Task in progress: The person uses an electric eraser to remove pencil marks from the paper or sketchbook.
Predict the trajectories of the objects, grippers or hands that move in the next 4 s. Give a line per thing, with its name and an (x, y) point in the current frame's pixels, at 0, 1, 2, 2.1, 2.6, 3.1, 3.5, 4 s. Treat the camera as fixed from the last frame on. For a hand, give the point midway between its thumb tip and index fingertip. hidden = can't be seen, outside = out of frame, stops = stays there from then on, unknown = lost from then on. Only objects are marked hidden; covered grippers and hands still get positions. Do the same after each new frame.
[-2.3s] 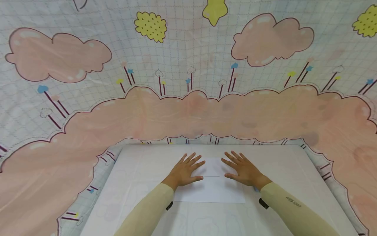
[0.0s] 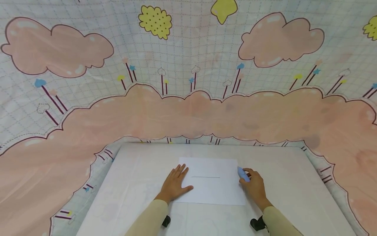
light blue electric eraser: (243, 174) (235, 177) (230, 174) (227, 175) (226, 173) (226, 172) (227, 174) (229, 175)
right hand: (238, 175) (229, 176) (225, 173) (222, 174) (220, 173) (221, 171) (221, 173) (222, 175)

